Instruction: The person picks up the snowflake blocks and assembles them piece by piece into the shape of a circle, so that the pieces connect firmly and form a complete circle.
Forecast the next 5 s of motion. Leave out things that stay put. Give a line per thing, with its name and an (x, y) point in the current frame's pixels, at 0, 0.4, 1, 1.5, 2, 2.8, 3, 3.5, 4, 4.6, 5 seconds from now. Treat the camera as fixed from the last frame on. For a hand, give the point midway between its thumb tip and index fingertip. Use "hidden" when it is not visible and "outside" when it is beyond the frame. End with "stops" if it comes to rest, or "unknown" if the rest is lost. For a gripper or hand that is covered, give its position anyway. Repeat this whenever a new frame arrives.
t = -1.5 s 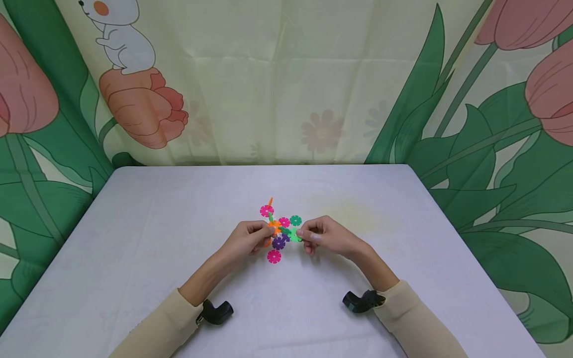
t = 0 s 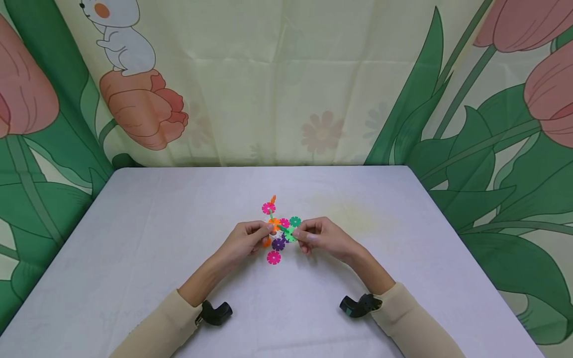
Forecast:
multicolored snowflake block chain: (273, 220) (275, 215) (271, 216) (269, 214) (268, 214) stops
light green snowflake block: (291, 235) (288, 231) (283, 232) (281, 230) (280, 229) stops

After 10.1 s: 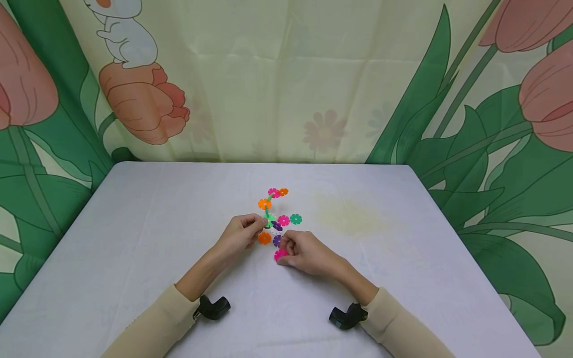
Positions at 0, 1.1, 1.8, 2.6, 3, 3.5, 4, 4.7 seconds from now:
pink snowflake block: (280, 256) (287, 242) (288, 238) (286, 237) stops
right hand: (282, 259) (291, 255) (291, 249) (289, 248) stops

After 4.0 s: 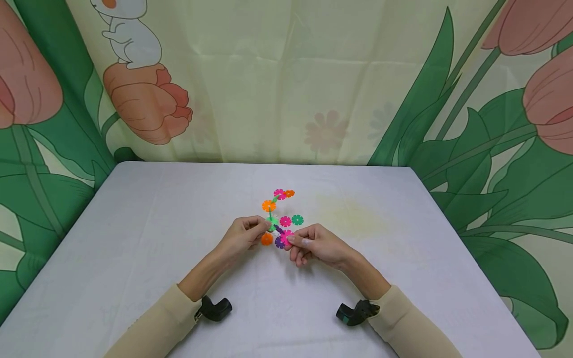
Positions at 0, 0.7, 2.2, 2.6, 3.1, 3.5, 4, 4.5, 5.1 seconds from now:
multicolored snowflake block chain: (269, 206) (268, 205) (265, 193) stops
light green snowflake block: (272, 224) (272, 223) (262, 211) stops
purple snowflake block: (278, 230) (279, 229) (269, 217) stops
pink snowflake block: (286, 238) (285, 236) (276, 226) stops
purple snowflake block: (279, 243) (279, 243) (279, 243) (283, 242) (289, 243) (289, 232) stops
right hand: (289, 248) (290, 245) (285, 242) (284, 244) (292, 248) (294, 238) (294, 234) stops

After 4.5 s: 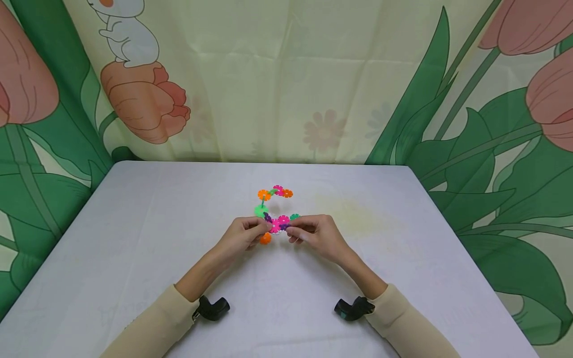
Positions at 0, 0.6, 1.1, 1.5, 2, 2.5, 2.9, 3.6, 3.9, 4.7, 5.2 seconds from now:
right hand: (289, 233) (290, 233) (289, 235) (289, 236) (287, 234) (304, 219) (297, 219) (301, 221) (306, 225) (305, 231) (302, 229)

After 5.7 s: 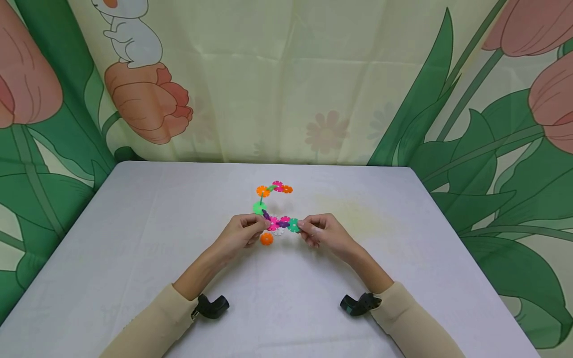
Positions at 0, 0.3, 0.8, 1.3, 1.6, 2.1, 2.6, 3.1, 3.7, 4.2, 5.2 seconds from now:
multicolored snowflake block chain: (263, 191) (262, 191) (267, 191) (271, 192) (272, 192) (270, 192) (268, 190) (277, 186) (270, 184) stops
light green snowflake block: (259, 208) (258, 208) (261, 207) (262, 208) (264, 208) (263, 209) (262, 207) (265, 200) (259, 194) stops
purple snowflake block: (266, 215) (265, 214) (266, 215) (267, 216) (267, 216) (267, 217) (266, 215) (267, 209) (259, 202) (253, 198) (254, 201)
pink snowflake block: (272, 224) (271, 224) (272, 224) (270, 226) (271, 226) (271, 226) (271, 224) (268, 218) (258, 212) (253, 208) (255, 209)
purple snowflake block: (283, 225) (282, 224) (281, 227) (279, 229) (280, 230) (280, 229) (279, 227) (276, 225) (267, 219) (261, 215) (262, 215)
teal snowflake block: (295, 226) (293, 228) (291, 231) (290, 234) (290, 234) (290, 234) (289, 231) (285, 231) (276, 226) (270, 220) (271, 221)
orange snowflake block: (266, 239) (266, 239) (266, 239) (266, 239) (266, 239) (266, 239) (266, 239) (266, 239) (266, 239) (267, 238) (284, 227)
right hand: (302, 232) (300, 235) (299, 240) (297, 242) (297, 242) (297, 241) (296, 240) (290, 241) (282, 241) (269, 238) (288, 234)

